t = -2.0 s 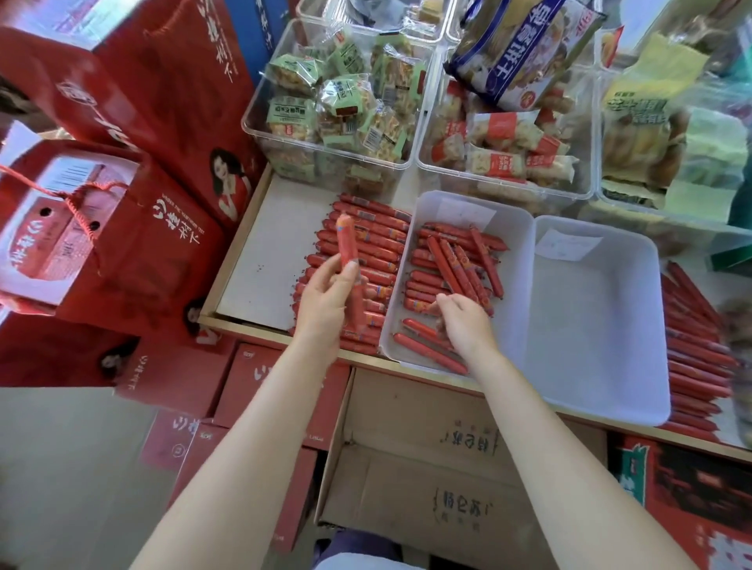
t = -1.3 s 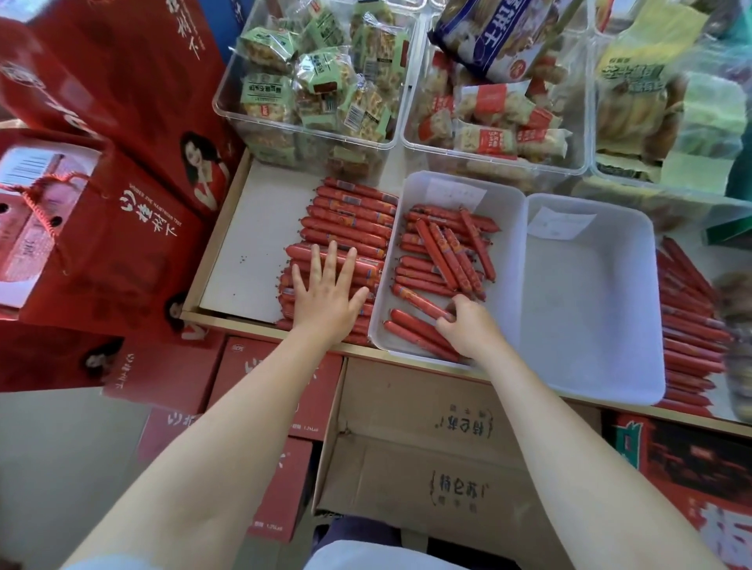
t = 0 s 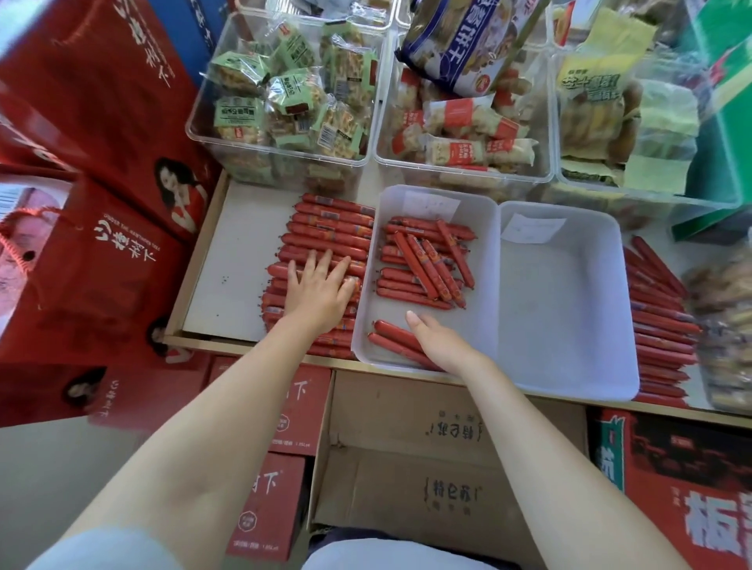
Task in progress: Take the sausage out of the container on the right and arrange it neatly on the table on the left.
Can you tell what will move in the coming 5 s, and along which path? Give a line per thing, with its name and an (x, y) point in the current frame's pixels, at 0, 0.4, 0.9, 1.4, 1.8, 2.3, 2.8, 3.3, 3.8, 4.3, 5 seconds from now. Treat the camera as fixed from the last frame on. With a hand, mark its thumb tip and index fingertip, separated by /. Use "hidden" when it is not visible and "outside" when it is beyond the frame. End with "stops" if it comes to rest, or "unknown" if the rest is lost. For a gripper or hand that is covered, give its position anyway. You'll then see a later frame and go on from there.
red sausage stick: (402, 337) (404, 339) (427, 324) (460, 344) (400, 308) (310, 276) stops
red sausage stick: (443, 273) (443, 273) (443, 273) (443, 273) (443, 273) (443, 273) (440, 291) (540, 355) (702, 322) (668, 328) hidden
left hand: (351, 277)/(345, 256) (393, 366)/(362, 316) (392, 361)/(372, 315) (447, 334)/(448, 332) (408, 307)/(406, 294) (352, 276)/(335, 239) (351, 284)/(345, 252) (448, 363)/(437, 332) (560, 391)/(518, 325) (565, 392)/(527, 326) (425, 370)/(379, 309)
right hand: (408, 306)/(415, 312) (416, 338)/(424, 335) (436, 316)/(431, 329) (472, 332)/(449, 361) (452, 321)/(434, 331) (444, 313)/(447, 290) (439, 315)/(444, 310) (565, 309)/(532, 320) (708, 326)/(689, 317) (637, 344)/(640, 313) (431, 327)/(428, 312)

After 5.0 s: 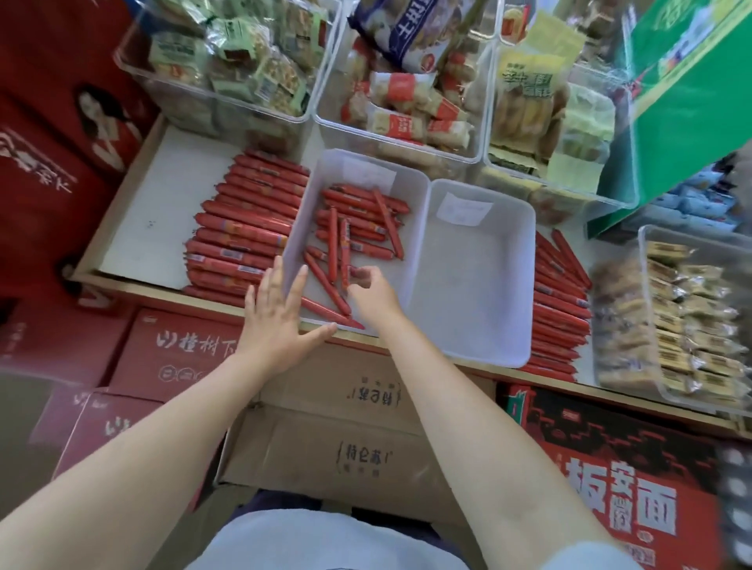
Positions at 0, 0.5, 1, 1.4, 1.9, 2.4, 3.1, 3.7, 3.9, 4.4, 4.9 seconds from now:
red sausage stick: (345, 254) (341, 248) (390, 269) (480, 301) (558, 294) hidden hidden hidden hidden hidden hidden
red sausage stick: (330, 314) (330, 314) (330, 314) (330, 314) (330, 314) (330, 314) (327, 311) (405, 293) (469, 317) (555, 361) (567, 365)
left hand: (336, 322)/(301, 264) (334, 319)/(300, 265) (335, 320)/(299, 263) (405, 333)/(392, 280) (468, 350)/(449, 308) (411, 331)/(387, 289) (298, 307)/(270, 270) (301, 308)/(277, 267) (402, 333)/(398, 291) (464, 351)/(438, 306) (461, 355)/(448, 309)
right hand: (352, 287)/(353, 274) (341, 275)/(346, 272) (405, 229)/(382, 236) (477, 278)/(472, 277) (563, 304)/(553, 286) (514, 298)/(498, 288) (340, 320)/(361, 318) (420, 262)/(401, 268) (476, 296)/(461, 300) (558, 359)/(551, 364) (552, 364)/(536, 362)

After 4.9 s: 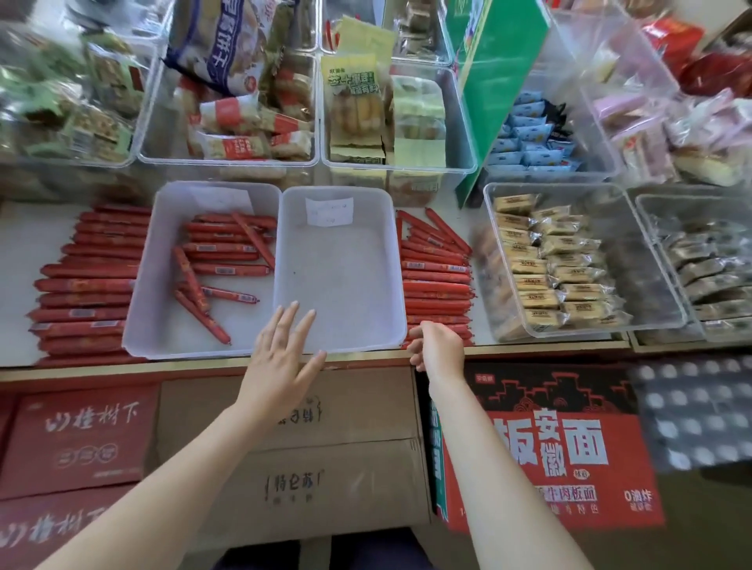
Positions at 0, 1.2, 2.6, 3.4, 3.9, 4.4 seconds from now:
red sausage stick: (202, 317) (203, 301) (427, 276) hidden hidden hidden
red sausage stick: (192, 280) (192, 280) (192, 280) (192, 280) (172, 288) (188, 281)
left hand: (322, 349)/(311, 308) (191, 346)/(139, 300) (331, 341)/(290, 295) (172, 342)/(116, 308) (157, 347)/(116, 314) (169, 344)/(113, 311)
right hand: (425, 333)/(412, 335) (210, 297)/(217, 295) (414, 277)/(412, 296) (217, 290)/(210, 300) (176, 316)/(173, 316) (208, 287)/(213, 287)

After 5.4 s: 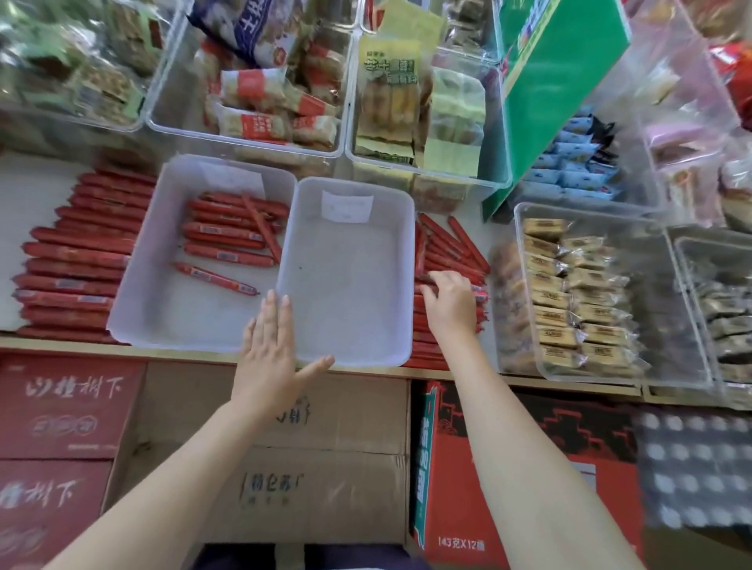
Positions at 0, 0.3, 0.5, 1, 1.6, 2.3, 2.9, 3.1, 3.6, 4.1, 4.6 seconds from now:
red sausage stick: (216, 279) (216, 279) (211, 277) (219, 279) (379, 315) (449, 277) hidden hidden hidden hidden hidden
red sausage stick: (262, 228) (262, 228) (262, 228) (262, 228) (262, 228) (262, 228) (263, 226) (272, 224) (243, 268) (277, 278) (452, 312)
left hand: (334, 352)/(279, 293) (221, 335)/(154, 282) (188, 336)/(129, 281) (180, 337)/(130, 285) (310, 339)/(283, 286) (338, 333)/(298, 289) (201, 333)/(133, 280) (191, 339)/(122, 282) (188, 337)/(133, 283) (199, 334)/(130, 278) (351, 348)/(317, 299)
right hand: (426, 285)/(431, 274) (308, 260)/(309, 262) (225, 283)/(224, 276) (216, 296)/(228, 298) (397, 257)/(362, 285) (432, 267)/(441, 261) (242, 256)/(250, 240) (228, 245)/(253, 225) (224, 278)/(232, 268) (254, 292)/(261, 288) (448, 309)/(443, 310)

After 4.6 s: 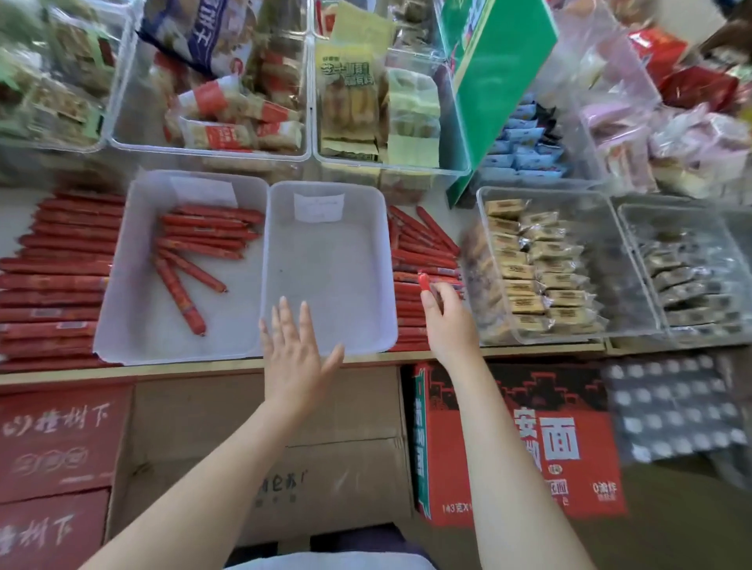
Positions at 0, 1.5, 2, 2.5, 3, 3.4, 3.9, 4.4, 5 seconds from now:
red sausage stick: (180, 295) (172, 294) (186, 298) (55, 303) (31, 284) (48, 291) (40, 292) stops
red sausage stick: (192, 270) (192, 270) (192, 270) (192, 270) (196, 269) (204, 277) (212, 310) (380, 305) (427, 273)
left hand: (340, 338)/(302, 296) (157, 354)/(105, 310) (154, 349)/(106, 297) (67, 308)/(73, 281) (79, 299)/(80, 265) (101, 305)/(84, 268) (160, 308)/(171, 293) (362, 315)/(359, 294) (390, 333)/(357, 320)
right hand: (427, 290)/(422, 292) (179, 331)/(192, 323) (208, 268)/(208, 276) (165, 292)/(152, 302) (213, 285)/(215, 277) (214, 298)/(224, 292) (230, 276)/(221, 276) (395, 304)/(382, 307) (424, 280)/(422, 269)

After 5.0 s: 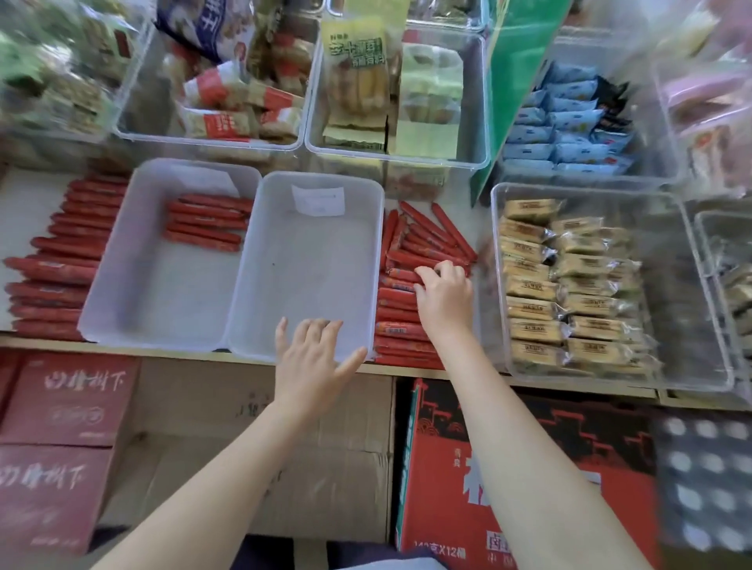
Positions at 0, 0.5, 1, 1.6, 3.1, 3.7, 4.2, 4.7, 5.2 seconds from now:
red sausage stick: (201, 241) (201, 241) (201, 241) (199, 241) (172, 294) (310, 338) (419, 264) (422, 256) (422, 256)
bunch of red sausage sticks: (209, 215) (209, 215) (209, 215) (210, 215) (189, 312) stops
left hand: (360, 346)/(337, 325) (248, 321)/(230, 278) (130, 339)/(90, 276) (132, 338)/(96, 276) (133, 334)/(108, 276) (256, 342)/(269, 335) (321, 364)/(279, 309) (265, 359)/(250, 315) (163, 403)/(140, 341)
right hand: (420, 289)/(420, 276) (358, 290)/(350, 277) (201, 269)/(207, 242) (183, 248)/(214, 194) (169, 293)/(176, 288) (314, 320)/(302, 330) (433, 271)/(426, 256) (357, 290)/(348, 280) (198, 308)/(195, 308)

